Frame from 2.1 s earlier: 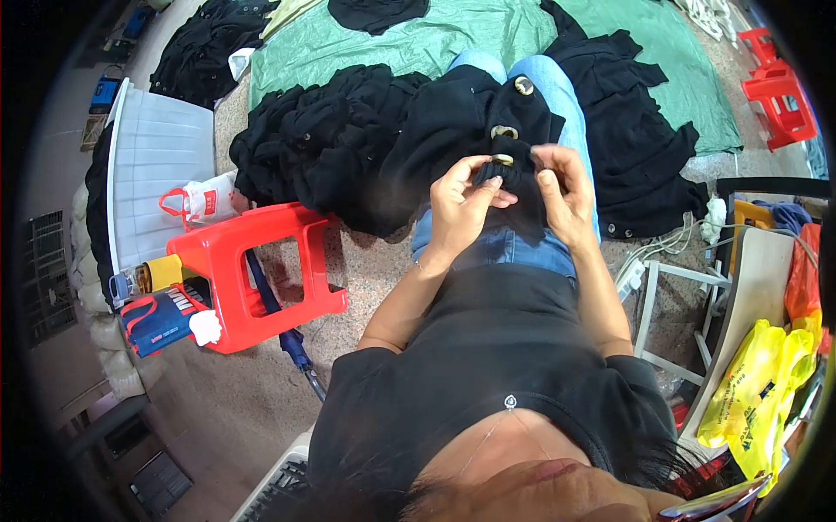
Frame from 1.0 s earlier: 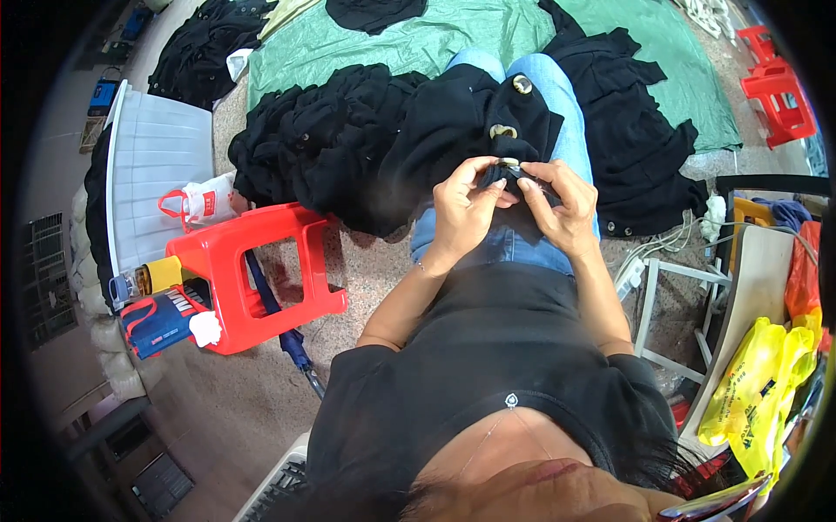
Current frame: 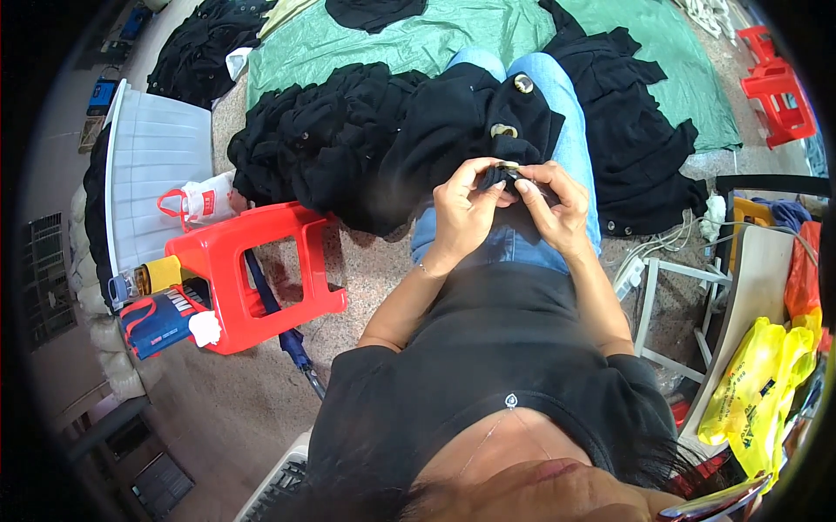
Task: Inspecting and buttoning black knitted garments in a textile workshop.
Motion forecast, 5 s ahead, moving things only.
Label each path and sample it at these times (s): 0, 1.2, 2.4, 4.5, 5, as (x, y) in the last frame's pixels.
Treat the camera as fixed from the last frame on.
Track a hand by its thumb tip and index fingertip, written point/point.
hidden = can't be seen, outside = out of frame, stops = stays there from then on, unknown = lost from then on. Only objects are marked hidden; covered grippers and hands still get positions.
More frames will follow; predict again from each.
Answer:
black knitted cardigan with buttons: (468, 137) (476, 145) (547, 123) hidden hidden
left hand: (501, 181)/(500, 162) (425, 179)/(426, 147) (440, 107)/(428, 104) unknown
right hand: (519, 184)/(522, 171) (530, 162)/(529, 127) (778, 98)/(783, 94) unknown

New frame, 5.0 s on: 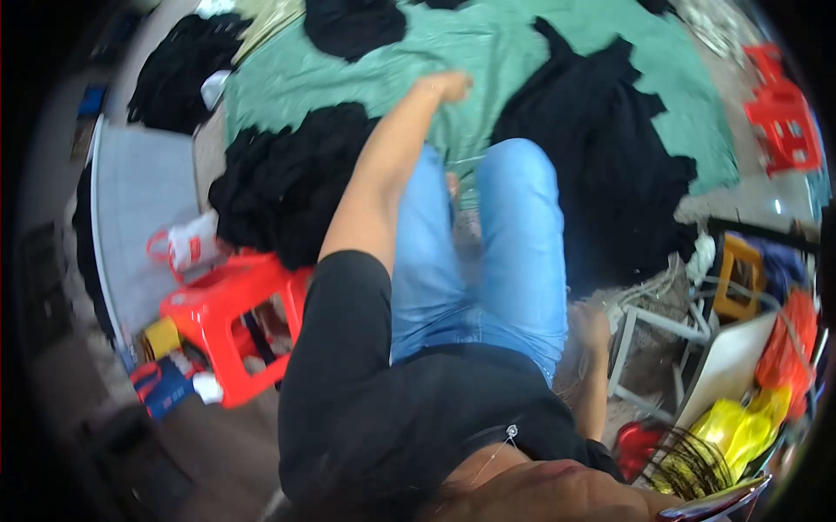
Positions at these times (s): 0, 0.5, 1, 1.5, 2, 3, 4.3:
black knitted cardigan with buttons: hidden (344, 225) (334, 225) (286, 273) (329, 267) (432, 237) (470, 284)
small metal thread snips: hidden (658, 214) (620, 220) (497, 246) hidden hidden (448, 407)
left hand: (461, 96)/(469, 85) (370, 239)/(357, 221) (311, 189)/(312, 195) (390, 233)/(383, 239) (470, 270)/(452, 251) (470, 400)/(463, 379) (412, 262)/(416, 253)
right hand: (575, 306)/(581, 301) (645, 202)/(629, 196) (610, 211)/(599, 205) (467, 243)/(484, 180) (695, 229)/(691, 205) (783, 187)/(784, 188) (447, 416)/(446, 389)

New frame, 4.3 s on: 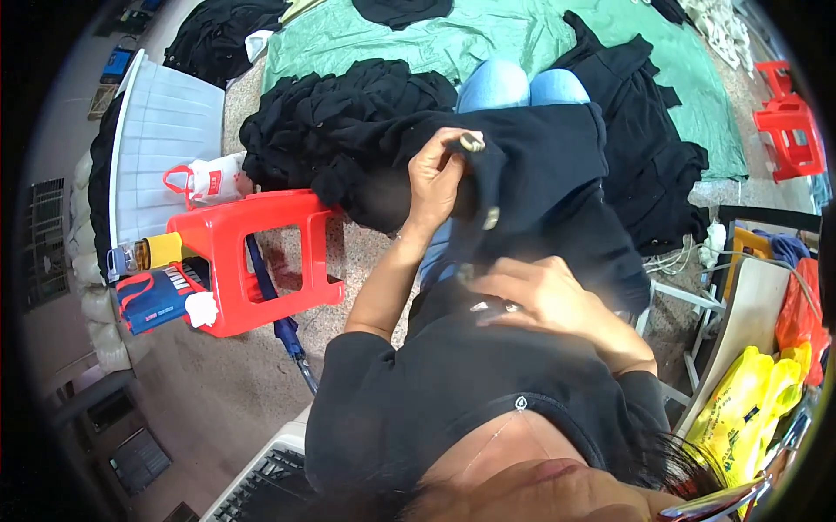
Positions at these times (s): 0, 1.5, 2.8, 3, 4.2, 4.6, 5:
black knitted cardigan with buttons: (522, 176) (499, 160) (505, 153) stops
small metal thread snips: (494, 307) (500, 182) (520, 173) (522, 173) (509, 180) (509, 180) (516, 178)
left hand: (468, 151)/(475, 138) (464, 176)/(483, 170) (486, 191)/(484, 162) (489, 190)/(481, 159) (484, 185)/(482, 170) stops
right hand: (491, 319)/(494, 282) (502, 192)/(506, 176) (499, 175)/(496, 170) (502, 173)/(499, 166) (510, 184)/(512, 178) stops

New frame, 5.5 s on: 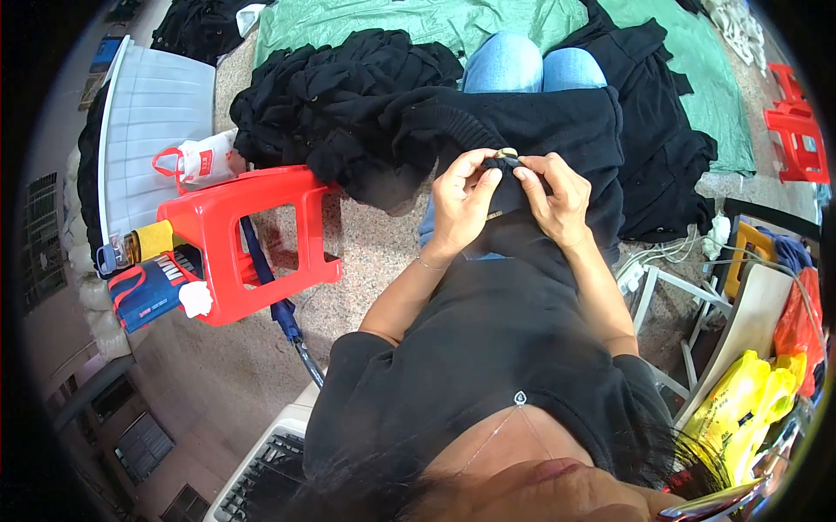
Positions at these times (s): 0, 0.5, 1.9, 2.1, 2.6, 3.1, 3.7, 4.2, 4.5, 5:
small metal thread snips: (520, 164) (550, 128) (537, 154) (538, 154) (525, 164) (522, 165) (522, 166) (550, 157) (577, 122) (575, 97)
left hand: (498, 172)/(496, 154) (504, 171)/(468, 126) (508, 175)/(490, 134) (510, 173)/(501, 148) (498, 166)/(494, 151) (503, 170)/(498, 154) (502, 170)/(498, 154) (504, 171)/(502, 156) (503, 194)/(495, 167) (514, 166)/(515, 153)
right hand: (517, 169)/(526, 163) (520, 116)/(520, 113) (513, 155)/(514, 147) (514, 156)/(513, 151) (528, 171)/(529, 159) (524, 169)/(526, 158) (522, 170)/(528, 159) (530, 157)/(533, 132) (558, 116)/(559, 108) (560, 92)/(565, 83)

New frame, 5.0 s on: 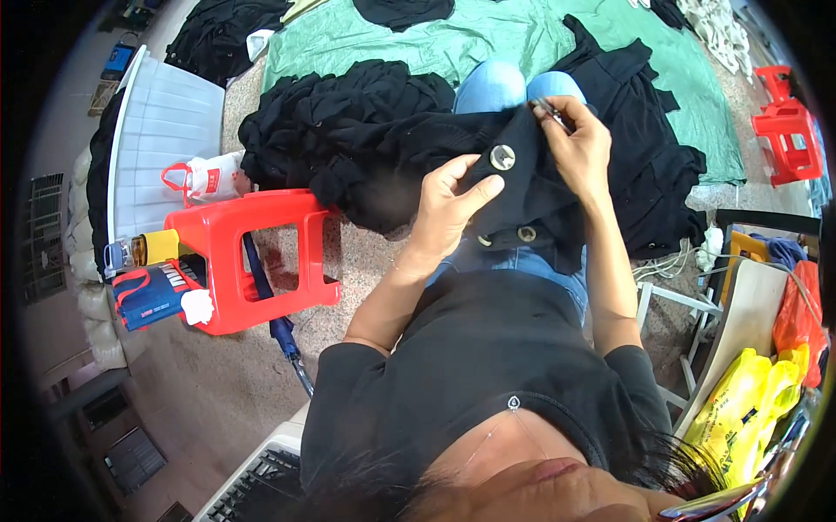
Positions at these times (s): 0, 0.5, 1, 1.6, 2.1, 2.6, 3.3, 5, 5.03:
small metal thread snips: (554, 115) (522, 170) (520, 174) (514, 183) (535, 181) (536, 188) (513, 192) (520, 194) (520, 195)
left hand: (498, 180)/(499, 169) (494, 174)/(494, 163) (493, 177)/(494, 166) (485, 183)/(492, 179) (490, 190)/(497, 187) (486, 181)/(492, 180) stops
right hand: (539, 111)/(544, 103) (518, 180)/(527, 163) (516, 184)/(523, 171) (513, 193)/(519, 176) (524, 186)/(514, 163) (520, 187)/(520, 189) (514, 201)/(519, 197) (524, 201)/(526, 194) (524, 201)/(526, 195)

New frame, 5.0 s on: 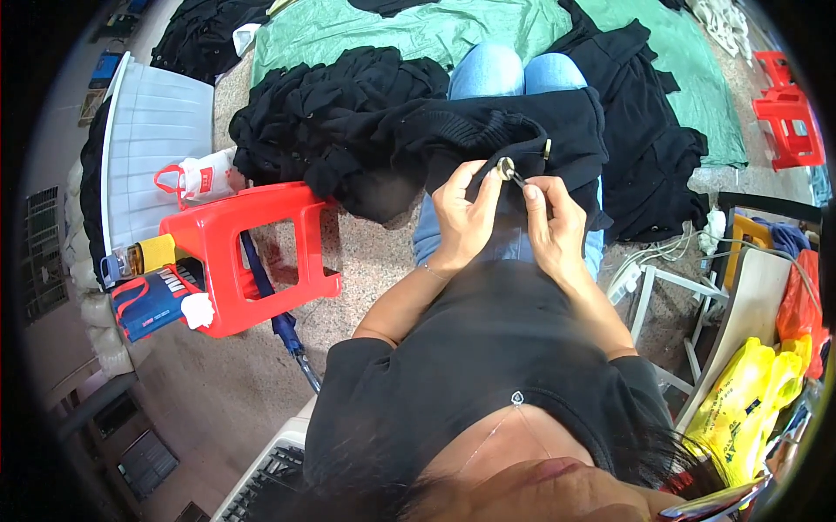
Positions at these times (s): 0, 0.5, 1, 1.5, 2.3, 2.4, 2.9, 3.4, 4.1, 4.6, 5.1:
small metal thread snips: (521, 184) (519, 178) (546, 196) (544, 178) (529, 181) (529, 181) (527, 179) (526, 179) (565, 158) (557, 117) (532, 176)
left hand: (497, 172)/(494, 164) (497, 172)/(494, 165) (500, 172)/(499, 166) (510, 183)/(504, 156) (501, 176)/(500, 161) stops
right hand: (526, 190)/(527, 184) (520, 184)/(527, 181) (522, 186)/(537, 166) (519, 171)/(518, 161) (526, 184)/(530, 170) (526, 185)/(530, 171) (524, 184)/(528, 170) (525, 185)/(529, 172) (540, 149)/(541, 140) (549, 123)/(558, 107) (534, 176)/(521, 154)

